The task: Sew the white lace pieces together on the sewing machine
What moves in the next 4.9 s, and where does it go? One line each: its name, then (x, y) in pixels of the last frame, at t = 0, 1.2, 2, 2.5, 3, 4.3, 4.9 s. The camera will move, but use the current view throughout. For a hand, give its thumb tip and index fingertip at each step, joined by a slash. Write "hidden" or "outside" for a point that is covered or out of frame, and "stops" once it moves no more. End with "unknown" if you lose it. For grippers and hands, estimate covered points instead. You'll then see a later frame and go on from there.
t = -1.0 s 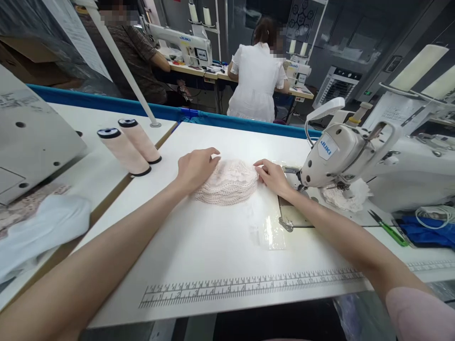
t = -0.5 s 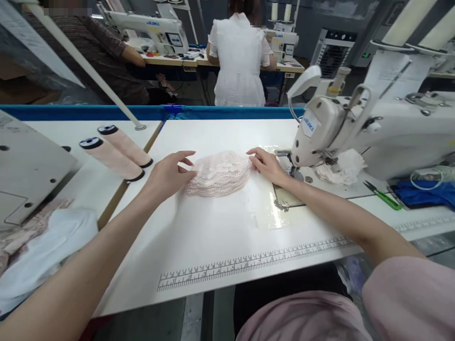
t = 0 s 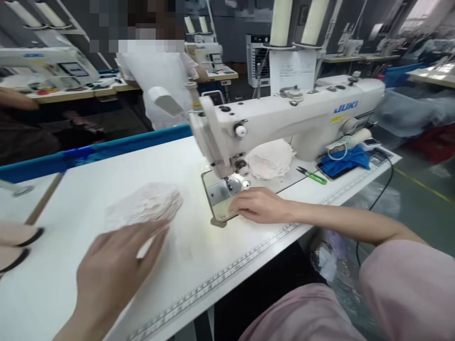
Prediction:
white lace piece: hidden (266, 214) (235, 228) (233, 226) (233, 226) (245, 224) (240, 213)
left hand: (164, 232)/(165, 224) (259, 209)/(261, 210) (231, 206)/(230, 213) (222, 210)/(227, 211) (225, 210)/(228, 208) (238, 217)/(239, 209) (235, 211)/(239, 199)
right hand: (238, 209)/(230, 213) (272, 204)/(274, 208) (235, 206)/(236, 206) (238, 205)/(233, 203) (239, 204)/(231, 206) (236, 197)/(236, 201) (243, 195)/(235, 192)

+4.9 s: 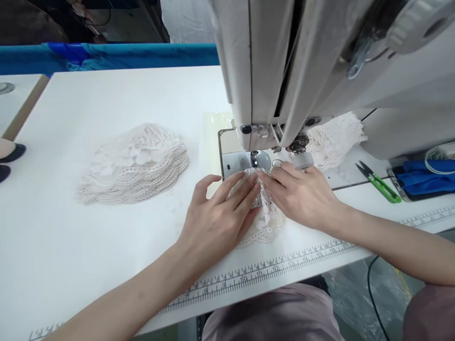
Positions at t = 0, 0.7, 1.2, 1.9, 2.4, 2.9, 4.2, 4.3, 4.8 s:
white lace piece: (262, 208) (261, 200) (261, 200) (259, 186) (254, 186) (258, 178) (253, 181) (253, 181) (252, 177)
left hand: (256, 203)/(265, 187) (256, 197)/(264, 182) (256, 196)/(264, 181) (255, 197)/(258, 182) (250, 215)/(251, 211) (254, 195)/(250, 192) (253, 207)/(266, 197) (254, 208)/(266, 197) (252, 202)/(265, 188)
right hand: (272, 184)/(260, 173) (277, 176)/(269, 172) (277, 176)/(269, 170) (276, 176)/(273, 172) (282, 188)/(282, 198) (281, 181)/(271, 185) (275, 191)/(273, 201) (274, 192)/(272, 202) (276, 186)/(270, 196)

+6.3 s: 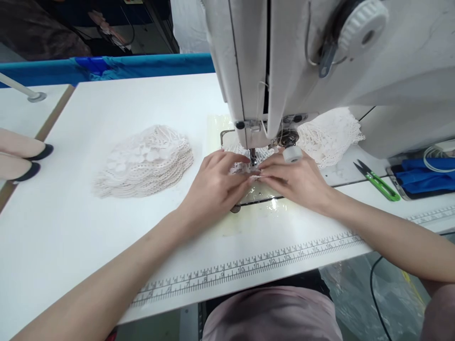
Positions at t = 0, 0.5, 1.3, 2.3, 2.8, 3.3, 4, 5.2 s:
white lace piece: (249, 161) (248, 165) (244, 156) (243, 151) (248, 176) (258, 191) (260, 192) (257, 177)
left hand: (252, 181)/(254, 182) (255, 200)/(261, 181) (252, 189)/(260, 176) (254, 189)/(257, 171) (240, 183)/(238, 175) (250, 187)/(256, 174) (258, 193)/(261, 176) (248, 193)/(258, 176)
right hand: (261, 177)/(260, 179) (268, 177)/(263, 182) (262, 177)/(260, 173) (263, 173)/(259, 167) (276, 168)/(261, 171) (271, 173)/(262, 174) (266, 172)/(262, 165) (274, 179)/(260, 183)

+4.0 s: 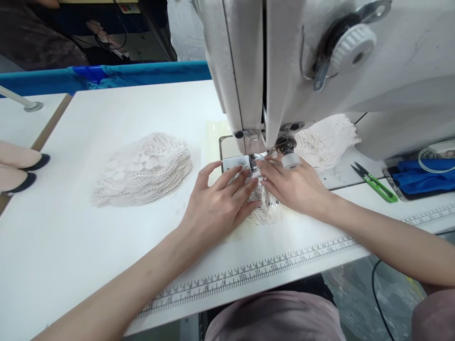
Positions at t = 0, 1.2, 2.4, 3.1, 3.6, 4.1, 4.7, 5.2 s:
white lace piece: (260, 197) (257, 182) (253, 178) (251, 172) (249, 165) (246, 156) (240, 152) (234, 176)
left hand: (258, 199)/(260, 181) (248, 199)/(257, 181) (248, 198)/(259, 185) (248, 193)/(258, 182) (252, 199)/(257, 185) (251, 189)/(254, 176) (250, 184)/(251, 166) (252, 207)/(270, 197)
right hand: (266, 177)/(261, 170) (273, 183)/(260, 188) (271, 183)/(258, 185) (269, 183)/(258, 183) (266, 187)/(260, 188) (261, 184)/(259, 177) (265, 179)/(265, 172) (271, 171)/(271, 169)

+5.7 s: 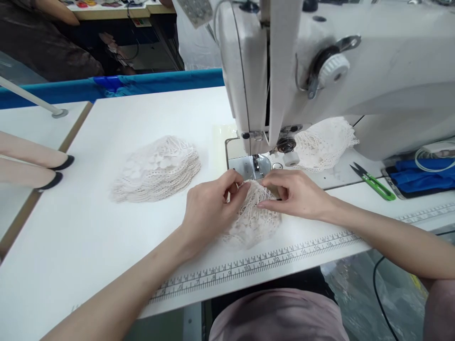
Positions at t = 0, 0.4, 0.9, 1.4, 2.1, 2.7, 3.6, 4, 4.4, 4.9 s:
white lace piece: (252, 213) (245, 214) (252, 203) (249, 203) (250, 200) (254, 201) (250, 207) (250, 217) (248, 225) (255, 192)
left hand: (248, 185)/(242, 192) (248, 189)/(247, 184) (259, 200)/(253, 195) (253, 195)/(253, 194) (253, 195)/(252, 192) (252, 193)/(253, 195) (254, 197)/(254, 196) (256, 207)/(264, 197) (259, 202)/(257, 206) (254, 200)/(264, 189)
right hand: (257, 206)/(261, 195) (266, 197)/(267, 203) (271, 201)/(259, 190) (265, 191)/(264, 185) (265, 193)/(260, 191) (264, 193)/(263, 190) (265, 193)/(263, 196) (272, 213)/(272, 221) (269, 196)/(267, 203) (264, 177)/(265, 183)

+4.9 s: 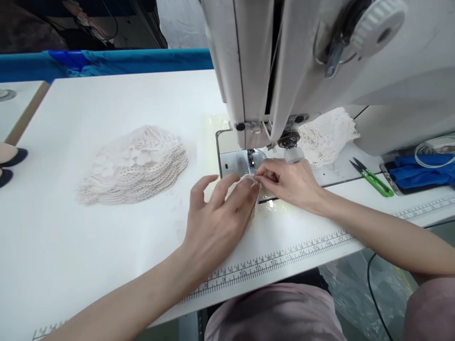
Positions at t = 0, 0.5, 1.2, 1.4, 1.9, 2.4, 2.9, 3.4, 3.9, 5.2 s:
white lace piece: (250, 191) (252, 186) (252, 182) (252, 181) (251, 181) (243, 178) (240, 173) (244, 173) (238, 172) (235, 164)
left hand: (250, 200)/(260, 188) (250, 195)/(262, 179) (252, 189)/(259, 173) (253, 189)/(258, 173) (251, 185)/(259, 173) (229, 193)/(241, 193) (252, 172)/(253, 172) (249, 182)/(251, 182) (244, 196)/(259, 187) (247, 192)/(256, 180)
right hand: (260, 174)/(260, 180) (274, 178)/(263, 178) (272, 174)/(263, 172) (272, 174)/(263, 173) (272, 170)/(262, 168) (262, 180)/(259, 182) (262, 164)/(258, 165) (264, 174)/(259, 177) (269, 177)/(260, 183) (261, 182)/(257, 179)

